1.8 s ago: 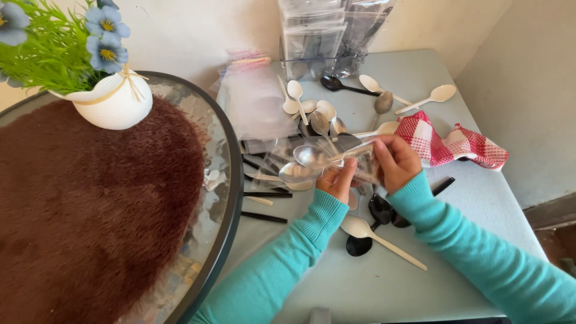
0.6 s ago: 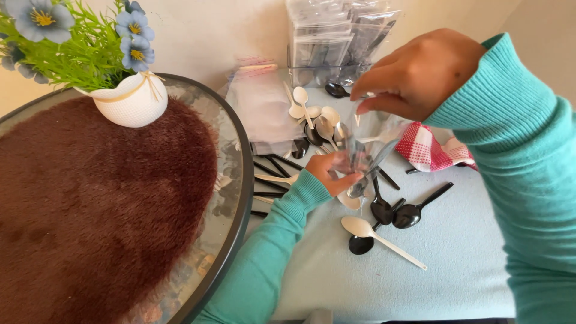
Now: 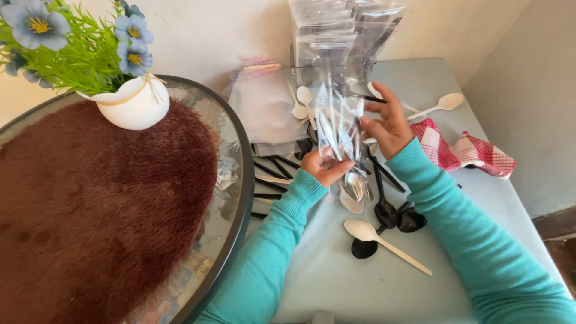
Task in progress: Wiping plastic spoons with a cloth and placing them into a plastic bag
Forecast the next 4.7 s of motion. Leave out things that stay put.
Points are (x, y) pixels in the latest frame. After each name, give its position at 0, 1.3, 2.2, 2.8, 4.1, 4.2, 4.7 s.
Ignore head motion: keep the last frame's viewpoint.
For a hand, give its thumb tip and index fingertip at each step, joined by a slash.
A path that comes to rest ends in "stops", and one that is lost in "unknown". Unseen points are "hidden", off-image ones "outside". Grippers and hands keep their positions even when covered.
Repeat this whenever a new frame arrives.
clear plastic bag with metal spoons: (342, 140) (350, 172) (337, 173) (346, 148) (370, 39) stops
left hand: (356, 162)/(349, 156) (332, 144)/(331, 136) (322, 140)/(309, 131) (318, 137)/(325, 147) (350, 163)/(350, 170) stops
right hand: (365, 119)/(378, 84) (357, 136)/(351, 127) (351, 162)/(351, 166) (369, 137)/(366, 140) (382, 37)/(390, 42) (383, 40)/(383, 43) (377, 35)/(388, 18)

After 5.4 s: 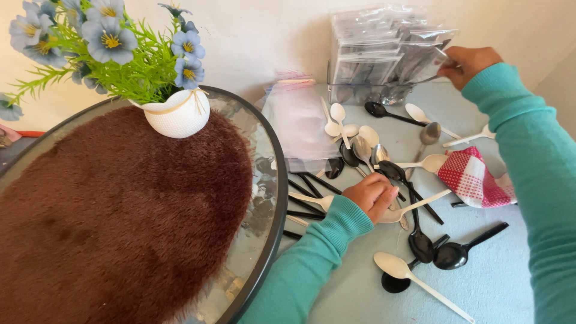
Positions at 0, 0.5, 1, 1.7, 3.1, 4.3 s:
red and white checkered cloth: (475, 178) (475, 178) (475, 178) (475, 178) (475, 178) (521, 191)
left hand: (395, 190)/(392, 196) (391, 190)/(390, 198) (390, 189)/(390, 197) (393, 190)/(391, 196) (397, 196)/(396, 201) (398, 225)/(401, 214)
right hand: (440, 72)/(445, 65) (435, 45)/(434, 43) (417, 59)/(414, 55) (413, 57)/(455, 13) (471, 17)/(426, 19) (452, 189)/(473, 153)

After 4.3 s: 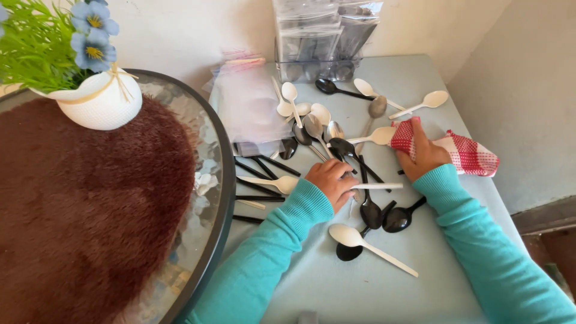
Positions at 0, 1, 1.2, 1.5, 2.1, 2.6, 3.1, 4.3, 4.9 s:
red and white checkered cloth: (445, 148) (395, 145) (396, 144) (395, 145) (396, 141) (395, 141) (396, 141) (406, 129) (409, 96)
white plastic spoon: (272, 183) (272, 183) (272, 183) (272, 183) (272, 183) (272, 183) (272, 183) (267, 184) (284, 169)
left hand: (351, 194)/(353, 184) (353, 188)/(349, 168) (355, 190)/(349, 167) (356, 191)/(349, 167) (357, 188)/(350, 169) (353, 185)/(348, 172) (352, 182)/(348, 173) (343, 187)/(318, 163) (341, 182)/(335, 173)
right hand: (396, 155)/(412, 119) (377, 177)/(369, 144) (376, 178)/(370, 147) (374, 180)/(366, 149) (374, 180)/(366, 148) (372, 181)/(366, 148) (377, 179)/(371, 150) (406, 156)/(397, 159) (421, 120)/(412, 128)

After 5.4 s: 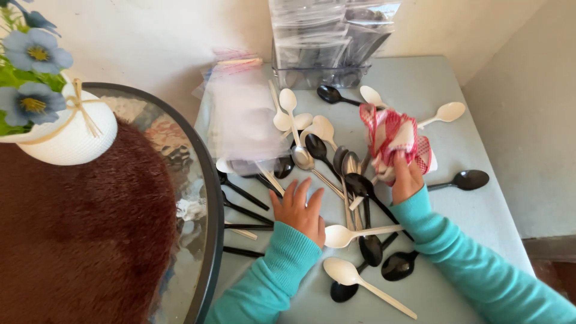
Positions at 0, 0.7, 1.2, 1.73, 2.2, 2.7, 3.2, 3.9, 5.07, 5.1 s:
red and white checkered cloth: (394, 140) (399, 149) (352, 186) (384, 175) (383, 178) (350, 188) (359, 173) (384, 161) (456, 193) (456, 193)
white plastic spoon: (274, 183) (334, 179) (338, 180) (342, 181) (343, 211) (339, 229) (346, 208) (348, 194) (290, 178) (290, 178)
left hand: (316, 217)/(321, 192) (337, 224)/(358, 213) (331, 197)/(324, 171) (338, 209)/(344, 184) (335, 208)/(335, 201) (344, 208)/(350, 218) (344, 208)/(355, 206) (341, 202)/(352, 200) (327, 202)/(308, 167) (331, 204)/(310, 168)
right hand: (400, 150)/(387, 160) (401, 174)/(390, 167) (338, 241)/(331, 214) (374, 195)/(373, 184) (411, 169)/(420, 160) (350, 199)/(351, 169) (364, 190)/(378, 148) (385, 167)/(396, 152) (343, 165)/(359, 151) (346, 164)/(361, 153)

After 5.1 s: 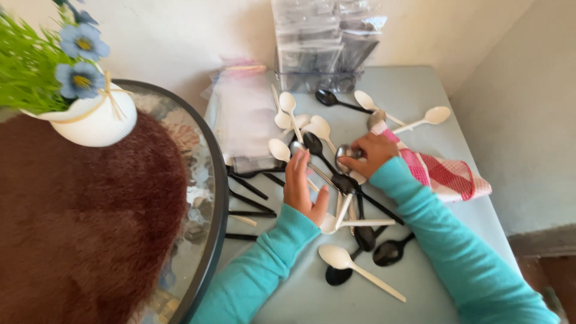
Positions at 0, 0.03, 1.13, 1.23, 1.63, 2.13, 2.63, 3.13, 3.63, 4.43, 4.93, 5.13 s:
red and white checkered cloth: (436, 171) (436, 171) (387, 158) (385, 155) (397, 107) (346, 140) (344, 150) (362, 149) (365, 148) (359, 150) (367, 147) (327, 157)
pair of metal spoons: (347, 173) (348, 174) (310, 161) (308, 161) (313, 162) (331, 180) (327, 181) (333, 180) (330, 175) (327, 176) (325, 176) (319, 193)
left hand: (325, 186)/(308, 152) (328, 188)/(310, 153) (313, 171)/(340, 174) (310, 169)/(338, 173) (312, 168)/(334, 188) (333, 183)/(343, 194) (329, 183)/(339, 186) (334, 187)/(334, 199) (338, 186)/(333, 201) (331, 184)/(339, 191) (330, 182)/(337, 190) (330, 186)/(330, 205)
right hand: (340, 159)/(354, 147) (343, 158)/(356, 148) (392, 189)/(393, 156) (398, 173)/(396, 154) (404, 123)/(416, 98) (347, 160)/(348, 151) (348, 158)/(350, 147) (357, 150)/(352, 155) (350, 160)/(352, 164) (343, 164)/(346, 162) (345, 168)/(347, 156) (338, 174)/(339, 141)

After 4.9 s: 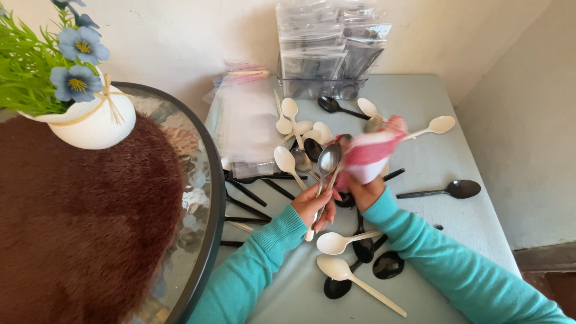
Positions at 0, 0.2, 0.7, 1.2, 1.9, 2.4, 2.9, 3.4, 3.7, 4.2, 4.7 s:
red and white checkered cloth: (369, 155) (328, 164) (339, 154) (350, 156) (343, 166) (345, 163) (347, 162) (370, 149) (358, 137) (340, 155) (337, 162)
pair of metal spoons: (325, 183) (319, 200) (327, 188) (328, 187) (321, 186) (322, 187) (321, 187) (325, 184) (332, 193) (335, 201) (334, 201)
left hand: (330, 190)/(337, 197) (330, 194)/(330, 213) (337, 197)/(343, 197) (336, 199)/(344, 198) (333, 192)/(342, 196) (331, 192)/(338, 193) (331, 192)/(339, 195) (327, 187)/(331, 169) (326, 188)/(343, 179) (335, 200)/(344, 200) (332, 196)/(345, 203)
right hand: (346, 176)/(348, 163) (338, 182)/(339, 148) (349, 163)/(354, 150) (353, 155)/(355, 151) (339, 173)/(343, 165) (336, 176)/(342, 165) (335, 177)/(344, 161) (387, 146)/(387, 137) (387, 146)/(356, 140) (349, 177)/(347, 166) (339, 178)/(341, 165)

